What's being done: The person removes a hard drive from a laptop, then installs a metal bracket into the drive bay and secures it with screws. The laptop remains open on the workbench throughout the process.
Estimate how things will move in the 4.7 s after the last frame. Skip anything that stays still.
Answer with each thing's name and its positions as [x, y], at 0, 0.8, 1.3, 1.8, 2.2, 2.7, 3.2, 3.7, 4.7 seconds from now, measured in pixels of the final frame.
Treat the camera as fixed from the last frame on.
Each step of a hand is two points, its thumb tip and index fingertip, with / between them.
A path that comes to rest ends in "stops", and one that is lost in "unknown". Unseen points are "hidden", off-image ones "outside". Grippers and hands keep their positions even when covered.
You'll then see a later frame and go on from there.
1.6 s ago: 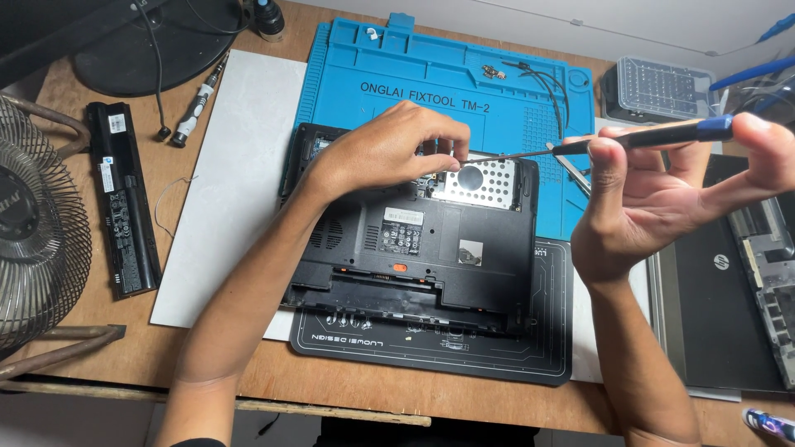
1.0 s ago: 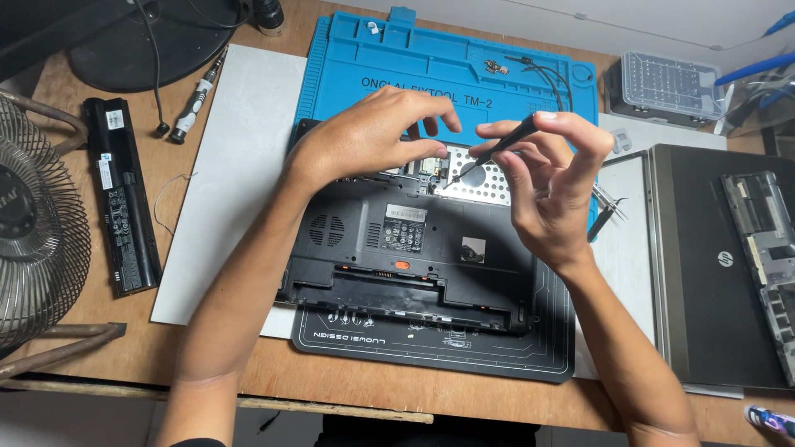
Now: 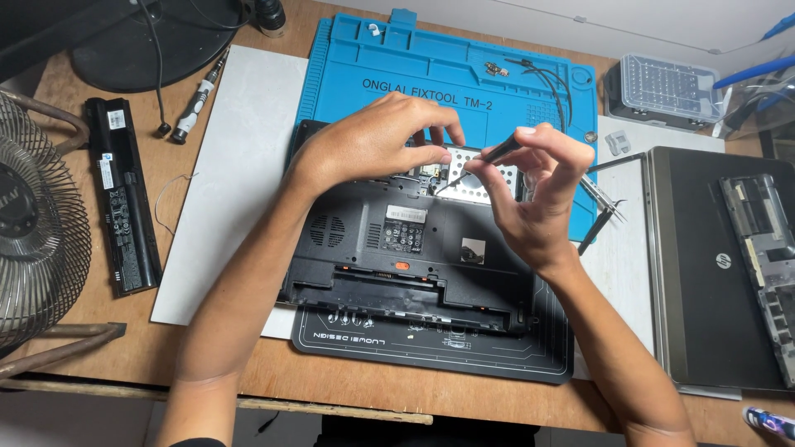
left hand: [452, 161]/[465, 148] [463, 174]/[468, 168] [466, 177]/[467, 171] [465, 177]/[470, 172] [470, 180]/[471, 178] [474, 181]/[473, 179] [467, 180]/[477, 181] [458, 177]/[472, 181] [456, 178]/[470, 184]
right hand: [475, 164]/[524, 130] [484, 160]/[522, 134] [485, 163]/[520, 144] [493, 157]/[514, 133] [489, 161]/[518, 142] [481, 160]/[523, 141] [487, 163]/[512, 145] [484, 163]/[512, 140] [483, 169]/[511, 148]

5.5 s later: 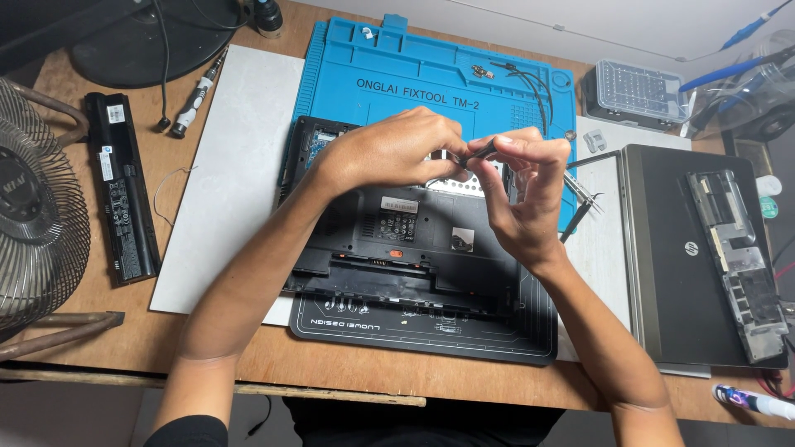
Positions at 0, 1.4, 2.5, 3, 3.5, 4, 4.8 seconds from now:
left hand: [453, 171]/[470, 175] [450, 166]/[465, 171] [449, 168]/[463, 171] [452, 174]/[464, 170] [452, 174]/[466, 168] [455, 170]/[451, 167] [453, 181]/[456, 170]
right hand: [480, 162]/[504, 141] [474, 157]/[498, 124] [474, 159]/[500, 125] [477, 162]/[503, 129] [483, 154]/[511, 122] [473, 150]/[494, 115] [471, 145]/[497, 119]

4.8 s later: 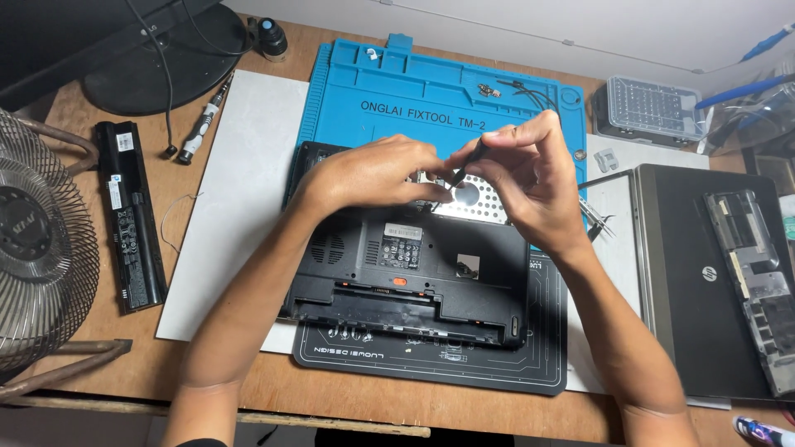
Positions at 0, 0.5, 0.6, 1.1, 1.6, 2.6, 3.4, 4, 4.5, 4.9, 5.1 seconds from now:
black precision screwdriver with blue cap: [460, 174] [474, 178] [470, 174] [463, 171] [455, 175] [478, 152] [453, 138] [447, 125] stops
black laptop access cover with metallic lining: [754, 284] [754, 284] [754, 284] [754, 284] [754, 284] [754, 284] [754, 284] [754, 284] [757, 267] [769, 259] [732, 231]
left hand: [449, 201]/[453, 188] [431, 197]/[438, 182] [437, 204]/[444, 187] [436, 210]/[448, 190] [416, 191]/[430, 172] [403, 170]/[387, 179] [380, 148]/[386, 124] [470, 171]/[462, 172] [614, 241]/[603, 227] [619, 262]/[623, 245] [587, 243]/[587, 222]
right hand: [464, 168]/[490, 142] [472, 170]/[507, 143] [469, 166]/[503, 141] [470, 159]/[492, 138] [454, 175]/[481, 142] [476, 150]/[527, 114] [485, 148]/[480, 140] [528, 166]/[535, 147] [680, 260]/[724, 239] [736, 271]/[791, 267] [704, 248]/[756, 253]

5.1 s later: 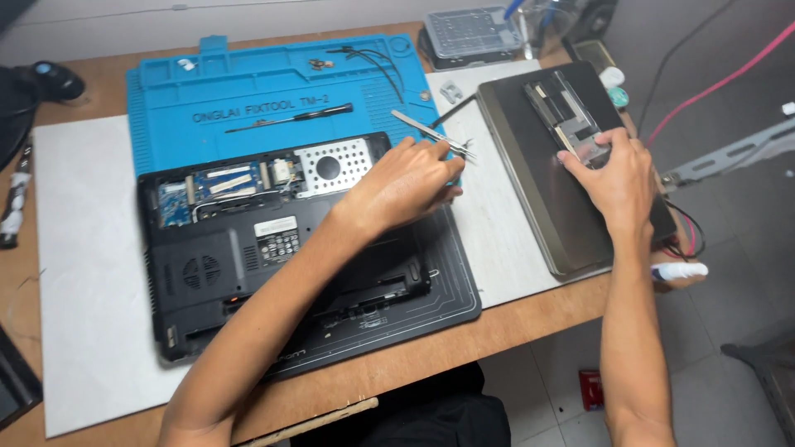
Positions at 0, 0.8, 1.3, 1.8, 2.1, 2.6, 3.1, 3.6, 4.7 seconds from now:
black laptop access cover with metallic lining: [576, 134] [259, 148] [227, 138] [240, 160] [254, 198] stops
left hand: [456, 193]/[450, 174] [261, 143]/[253, 135] [294, 197]/[251, 78] [237, 220]/[236, 131] [248, 234]/[256, 153] [214, 241]/[213, 180] [192, 245]/[193, 190] [188, 242]/[185, 190] [175, 213]/[174, 184]
right hand: [562, 157]/[601, 145] [309, 139]/[318, 137] [276, 137]/[270, 90] [309, 156]/[298, 70] [316, 228]/[290, 170] [324, 220]/[301, 173] [326, 219]/[305, 173] [323, 214]/[301, 172] [327, 218]/[309, 178]

